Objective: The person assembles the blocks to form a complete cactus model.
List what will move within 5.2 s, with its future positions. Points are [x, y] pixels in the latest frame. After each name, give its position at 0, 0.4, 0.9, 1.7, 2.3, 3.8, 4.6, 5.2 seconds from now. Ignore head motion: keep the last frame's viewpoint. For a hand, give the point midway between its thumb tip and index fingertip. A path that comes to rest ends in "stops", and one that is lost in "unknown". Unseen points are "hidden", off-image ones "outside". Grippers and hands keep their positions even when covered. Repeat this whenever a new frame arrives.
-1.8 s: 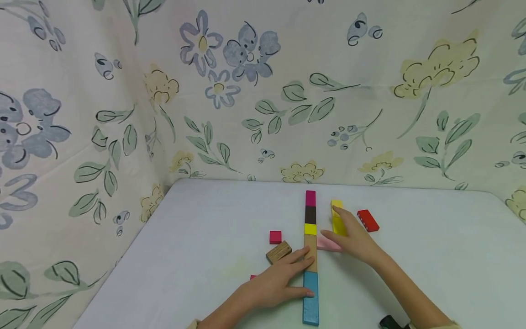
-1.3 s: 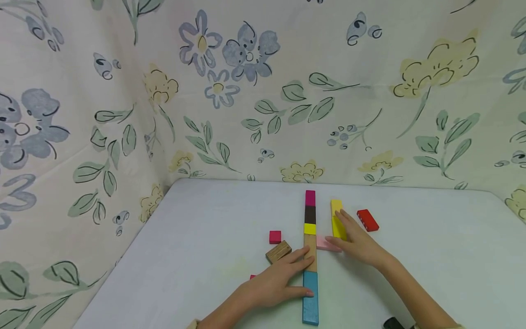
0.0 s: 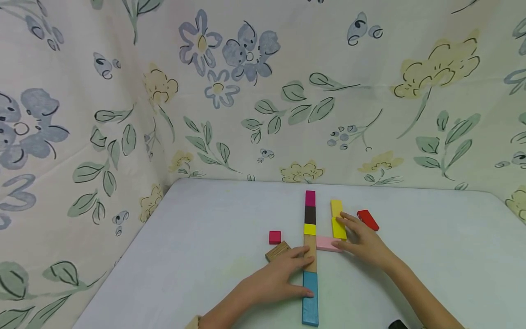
red block with white dots: [368, 219] [368, 219] [368, 219] [368, 219] [368, 219] [365, 213] [354, 196] [325, 184]
left hand: [316, 278] [315, 271] [328, 237] [343, 201] [355, 201] [361, 208] [351, 197] [323, 184]

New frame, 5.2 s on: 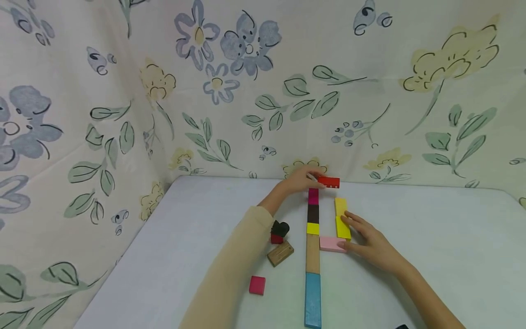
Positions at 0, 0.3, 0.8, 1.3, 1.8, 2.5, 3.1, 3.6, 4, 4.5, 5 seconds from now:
red block with white dots: [329, 182] [315, 182] [302, 190] [290, 197] [288, 207] [291, 215] [292, 217] [296, 217] stops
left hand: [327, 182] [313, 183] [300, 191] [287, 198] [284, 207] [289, 216] [289, 217] [292, 218] [293, 218] [293, 218] [287, 210]

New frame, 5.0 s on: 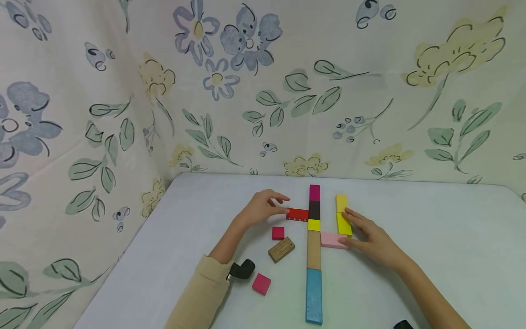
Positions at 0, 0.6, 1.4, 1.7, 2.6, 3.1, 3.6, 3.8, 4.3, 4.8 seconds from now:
hot pink square block: [261, 284] [261, 284] [261, 284] [261, 287] [266, 269] [277, 241] [291, 214] [294, 208] [299, 188] [307, 179]
left hand: [288, 207] [281, 217] [268, 280] [265, 290] [269, 272] [280, 244] [294, 217] [297, 209] [304, 188] [310, 179]

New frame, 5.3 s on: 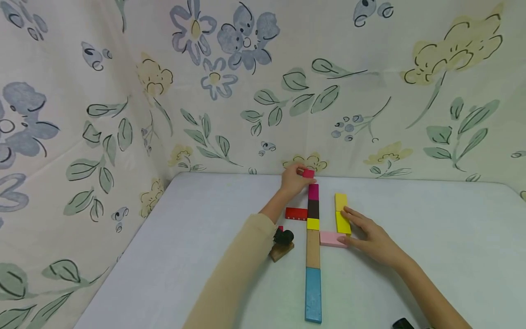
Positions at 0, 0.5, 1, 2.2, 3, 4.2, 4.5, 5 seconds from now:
left hand: [311, 174] [315, 176] [317, 178] [313, 177] [313, 178] [296, 173] [291, 189] [282, 214]

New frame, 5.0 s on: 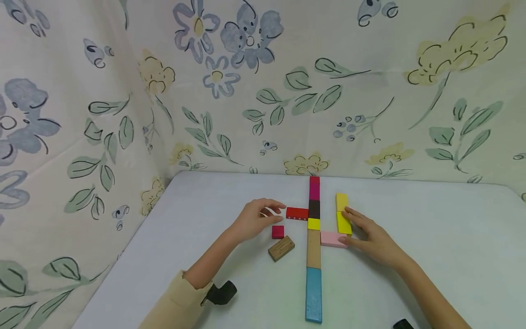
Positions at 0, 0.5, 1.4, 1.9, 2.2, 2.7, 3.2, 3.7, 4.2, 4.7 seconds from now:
brown wood-grain block: [281, 249] [281, 249] [281, 249] [282, 249] [282, 249] [282, 249] [280, 251] [278, 250] [275, 231] [280, 207]
left hand: [284, 214] [280, 238] [281, 251] [282, 252] [282, 252] [283, 252] [282, 254] [280, 252] [277, 233] [282, 207]

